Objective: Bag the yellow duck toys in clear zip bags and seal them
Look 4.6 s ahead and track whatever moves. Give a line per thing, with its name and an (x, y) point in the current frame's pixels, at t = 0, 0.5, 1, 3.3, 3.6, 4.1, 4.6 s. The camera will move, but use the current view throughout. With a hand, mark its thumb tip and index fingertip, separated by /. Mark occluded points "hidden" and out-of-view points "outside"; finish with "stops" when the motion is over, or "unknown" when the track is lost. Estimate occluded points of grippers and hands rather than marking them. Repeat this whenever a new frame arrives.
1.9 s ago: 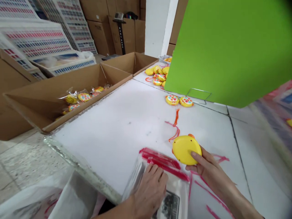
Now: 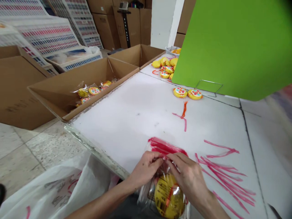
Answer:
yellow duck toy: (170, 196) (170, 196) (170, 189) hidden hidden hidden hidden
yellow duck toy: (195, 94) (195, 94) (195, 94) (189, 122) (187, 136) (177, 149) (173, 149)
clear plastic bag: (167, 190) (167, 190) (170, 184) hidden hidden hidden hidden
pink peel-off strip: (167, 159) (172, 158) (215, 162) hidden hidden hidden hidden
left hand: (166, 159)/(168, 168) (165, 162)/(170, 168) (162, 158)/(161, 161) (167, 170)/(170, 167) (169, 156)/(171, 146) (168, 145)/(171, 139) (173, 154)/(173, 141)
right hand: (171, 161)/(167, 161) (175, 154)/(174, 158) (224, 165)/(222, 162) (187, 129)/(189, 115) (182, 145)/(186, 128) (181, 163)/(180, 143) (176, 163)/(178, 147)

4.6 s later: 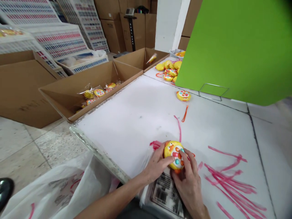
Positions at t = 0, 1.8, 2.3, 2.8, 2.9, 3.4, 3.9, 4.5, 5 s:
yellow duck toy: (175, 155) (173, 152) (170, 151) (159, 131) (155, 122) (147, 111) stops
yellow duck toy: (184, 96) (184, 96) (184, 96) (184, 96) (184, 96) (180, 93) (173, 122) (177, 139) (192, 134)
left hand: (175, 159)/(175, 146) (174, 153)/(172, 142) (168, 151)/(164, 143) (156, 128)/(155, 124) (154, 119)/(154, 116) (156, 123)/(157, 117) (173, 122)/(172, 117) (177, 143)/(176, 135) (177, 156)/(178, 154)

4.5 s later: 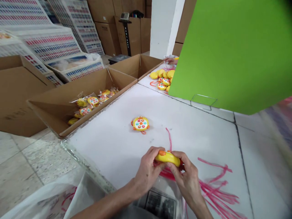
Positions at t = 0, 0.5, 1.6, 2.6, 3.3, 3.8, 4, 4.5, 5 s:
yellow duck toy: (167, 158) (182, 150) (187, 192) (172, 187) (166, 209) (162, 209) (166, 209) (168, 206) (169, 205)
clear plastic bag: (162, 196) (162, 196) (164, 198) (163, 198) (164, 204) (163, 204) (164, 205) (167, 203) (167, 204)
pink peel-off strip: hidden hidden hidden hidden (161, 176) (163, 177) (163, 178) (203, 179) hidden
left hand: (168, 162)/(167, 153) (168, 175)/(169, 172) (164, 192)/(166, 186) (156, 175)/(157, 173) (159, 179)/(162, 186) (157, 184)/(160, 192) (157, 184)/(160, 194) (156, 181)/(160, 188) (157, 182)/(160, 188)
right hand: (170, 163)/(170, 156) (189, 151)/(185, 149) (194, 194)/(194, 179) (180, 193)/(180, 173) (165, 183)/(162, 179) (160, 181)/(154, 177) (167, 175)/(165, 179) (214, 187)/(213, 181) (184, 193)/(182, 190)

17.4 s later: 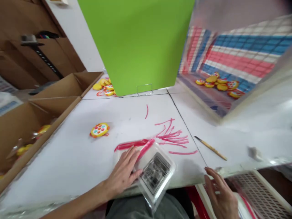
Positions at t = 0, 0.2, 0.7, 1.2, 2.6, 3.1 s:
stack of clear plastic bags: (154, 172) (154, 172) (148, 168) (150, 156) hidden hidden
left hand: (138, 167)/(139, 150) (126, 175)/(122, 159) (128, 164)/(125, 152) (121, 165)/(121, 156) (158, 112)/(159, 108) (158, 110)/(158, 106)
right hand: (206, 179)/(205, 169) (179, 176)/(180, 163) (162, 162)/(167, 153) (160, 157)/(164, 163) (217, 107)/(222, 116) unknown

